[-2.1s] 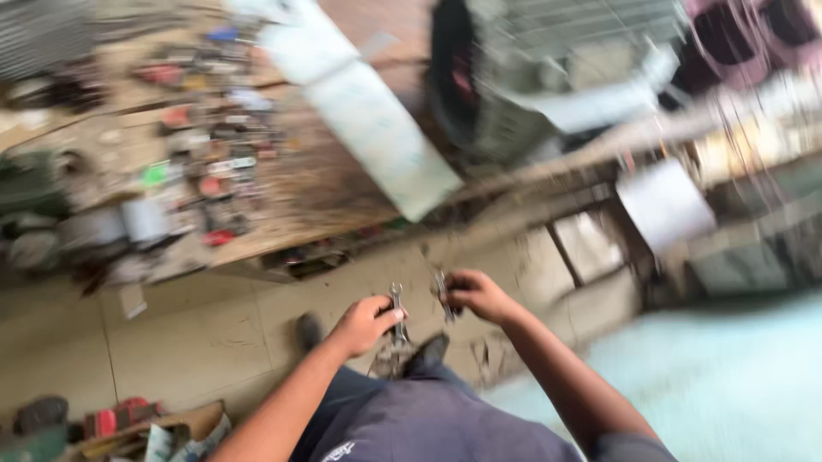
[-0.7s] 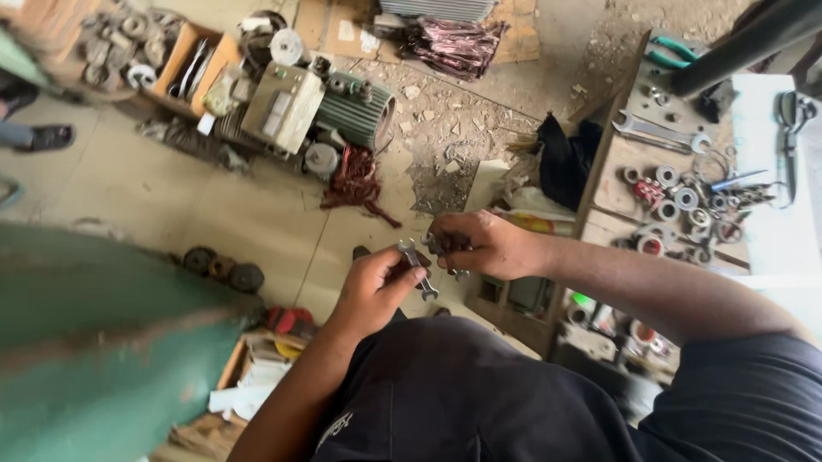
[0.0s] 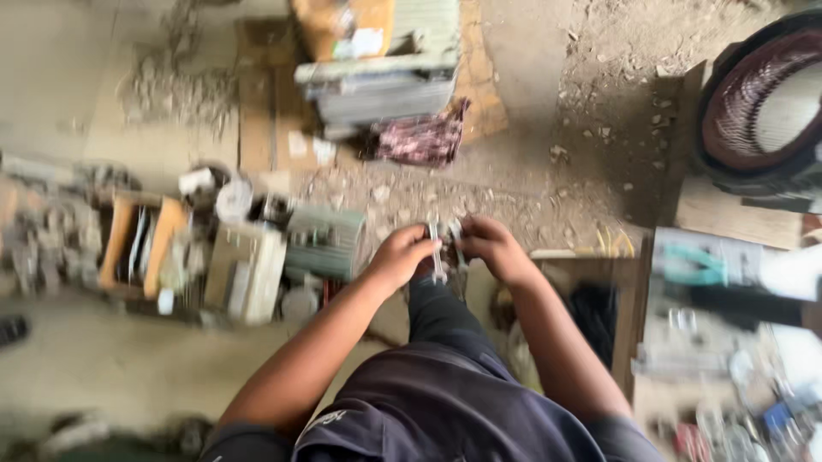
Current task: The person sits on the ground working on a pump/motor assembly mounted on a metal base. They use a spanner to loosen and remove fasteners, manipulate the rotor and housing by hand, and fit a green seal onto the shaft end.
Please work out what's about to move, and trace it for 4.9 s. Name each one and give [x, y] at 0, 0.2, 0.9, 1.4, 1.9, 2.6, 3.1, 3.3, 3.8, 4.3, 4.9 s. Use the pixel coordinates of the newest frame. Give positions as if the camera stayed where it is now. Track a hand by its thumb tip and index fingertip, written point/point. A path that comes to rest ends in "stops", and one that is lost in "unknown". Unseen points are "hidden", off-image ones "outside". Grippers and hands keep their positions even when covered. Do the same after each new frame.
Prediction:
small silver open-ended spanner: [437, 253] [448, 118] outside outside outside outside outside outside outside outside outside
long steel spanner: [459, 249] [465, 115] outside outside outside outside outside outside outside outside outside
left hand: [437, 243]/[443, 237] [456, 115]/[457, 116] outside outside outside outside outside outside outside outside outside
right hand: [461, 244]/[454, 237] [465, 109]/[461, 106] outside outside outside outside outside outside outside outside outside

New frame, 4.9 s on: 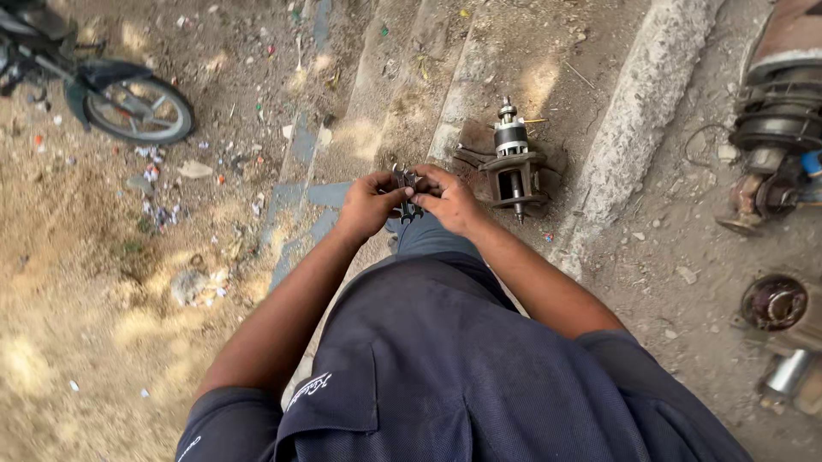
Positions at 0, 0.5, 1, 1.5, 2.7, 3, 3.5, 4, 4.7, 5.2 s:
small silver open-ended spanner: [405, 194] [407, 114] [465, 154] [453, 210] [455, 244] stops
long steel spanner: [415, 194] [407, 128] [454, 171] hidden [472, 179] [474, 181] [474, 180] [474, 180] hidden hidden
left hand: [409, 192]/[409, 189] [407, 122]/[405, 122] [458, 159]/[452, 157] [466, 213]/[459, 208] [477, 176]/[480, 174] [487, 168]/[489, 160] stops
right hand: [416, 200]/[411, 173] [403, 129]/[410, 115] [445, 167]/[461, 168] [446, 211]/[450, 216] [459, 178]/[468, 182] [461, 180]/[472, 184] [465, 179]/[477, 183] [469, 176]/[478, 183] unknown

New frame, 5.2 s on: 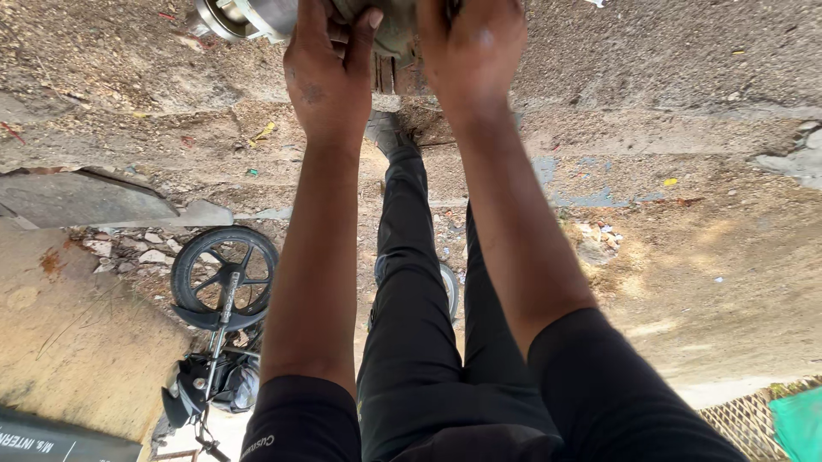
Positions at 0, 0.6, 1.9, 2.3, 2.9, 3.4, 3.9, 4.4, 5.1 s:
left hand: [375, 11]/[346, 11] [383, 12]/[347, 29] [373, 18]/[357, 18] [372, 19]/[353, 20] [378, 21]/[351, 12] [386, 18]/[354, 9] [385, 17]/[361, 13] [395, 19]/[367, 4] [382, 17]/[350, 17]

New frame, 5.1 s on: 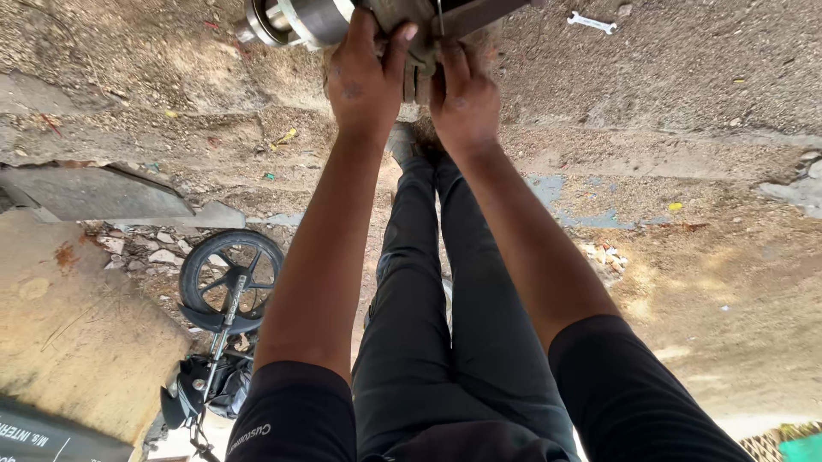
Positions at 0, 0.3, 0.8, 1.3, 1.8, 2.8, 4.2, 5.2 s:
long steel spanner: [441, 21] [429, 6] [427, 6] outside outside [447, 47] [450, 32] [448, 21]
left hand: [410, 27]/[381, 26] [400, 24]/[371, 33] [402, 26]/[375, 34] [414, 42]/[387, 39] [428, 34]/[402, 32] [415, 45]/[393, 45] [422, 49]/[398, 46] [427, 47]/[400, 46]
right hand: [441, 70]/[445, 34] [433, 66]/[440, 24] [431, 57]/[428, 19] outside outside [451, 87]/[455, 57] [452, 81]/[464, 36] [452, 76]/[461, 26]

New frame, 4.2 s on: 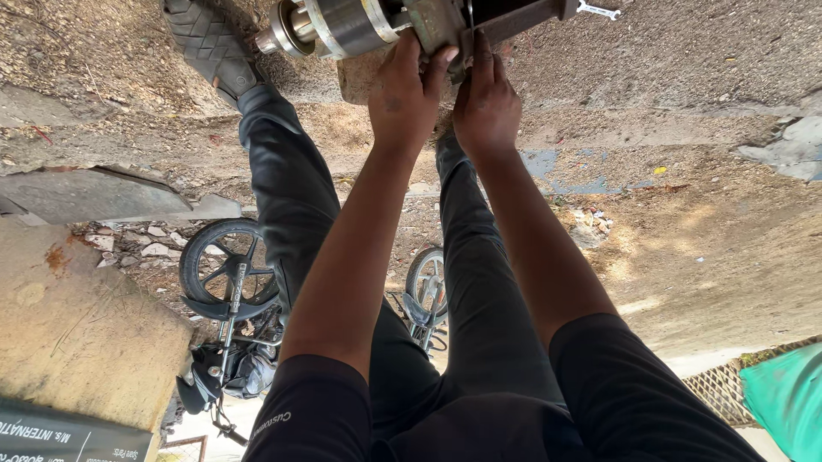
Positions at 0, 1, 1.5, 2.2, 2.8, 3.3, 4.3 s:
long steel spanner: [471, 26] [472, 17] [476, 21] [477, 18] [477, 15] [481, 26] [487, 41]
right hand: [473, 74]/[486, 30] [475, 71]/[486, 22] [484, 59]/[486, 24] [476, 35]/outside [466, 6]/outside outside [492, 73]/[496, 64]

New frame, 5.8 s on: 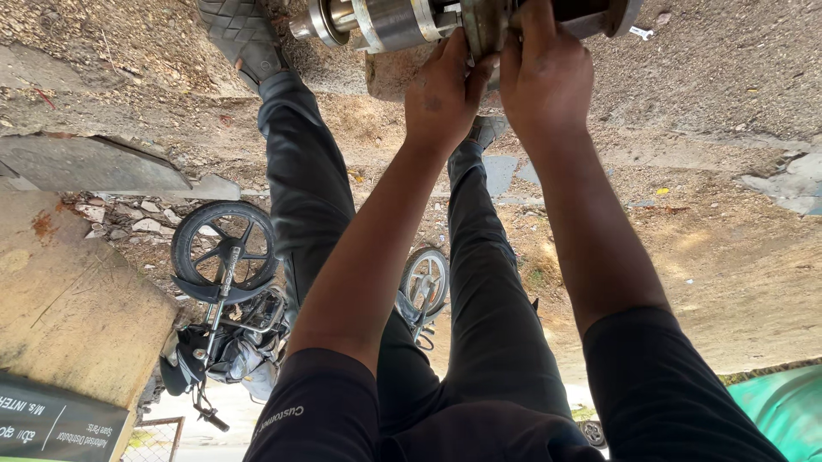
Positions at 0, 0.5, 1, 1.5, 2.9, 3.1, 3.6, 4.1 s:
long steel spanner: hidden hidden [527, 50] [543, 63] [534, 53] [527, 54] [520, 61] [524, 53]
left hand: [496, 57]/[474, 40] [502, 53]/[474, 36] [511, 48]/[480, 43] [527, 56]/[489, 8] [511, 76]/[496, 61] stops
right hand: [510, 39]/[521, 25] [556, 1]/outside [520, 81]/[530, 62] [536, 65]/[544, 47] [537, 77]/[545, 65] [525, 82]/[533, 66] [522, 88]/[527, 70] [521, 76]/[525, 61]

